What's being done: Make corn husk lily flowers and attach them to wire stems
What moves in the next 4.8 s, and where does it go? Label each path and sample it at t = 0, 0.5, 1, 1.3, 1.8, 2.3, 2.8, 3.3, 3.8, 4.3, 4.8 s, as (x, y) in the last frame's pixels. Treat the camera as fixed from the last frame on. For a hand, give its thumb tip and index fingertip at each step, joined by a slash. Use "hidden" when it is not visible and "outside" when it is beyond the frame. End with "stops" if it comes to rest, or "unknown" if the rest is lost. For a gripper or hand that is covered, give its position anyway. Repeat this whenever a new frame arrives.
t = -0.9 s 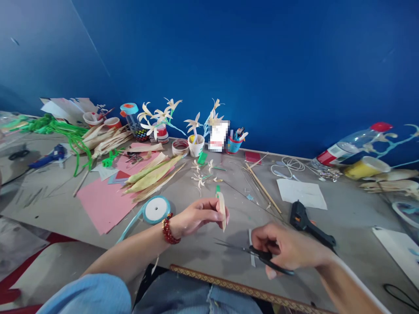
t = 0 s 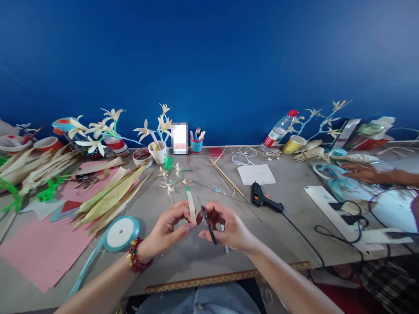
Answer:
black-handled scissors: (208, 224) (198, 217) (203, 216) (200, 220) (199, 219) (204, 240) (210, 231) (209, 225) (210, 224) (210, 225) (201, 218)
corn husk petal: (191, 207) (187, 204) (185, 205) (178, 205) (168, 199) (146, 194) (165, 197) (169, 198) (171, 199) (170, 199) (165, 195)
left hand: (191, 224)/(190, 227) (186, 218)/(187, 220) (189, 221)/(191, 220) (182, 219)/(183, 219) (171, 214)/(172, 216) (151, 209)/(152, 213) (169, 203)/(169, 205) (174, 205)/(174, 207) stops
right hand: (199, 236)/(204, 221) (192, 225)/(198, 216) (194, 233)/(201, 217) (197, 241)/(200, 221) (209, 236)/(202, 225) (213, 265)/(207, 248) (217, 244)/(216, 240) (217, 234)/(215, 236) (216, 233)/(218, 231) (212, 238)/(220, 230) (208, 230)/(202, 229)

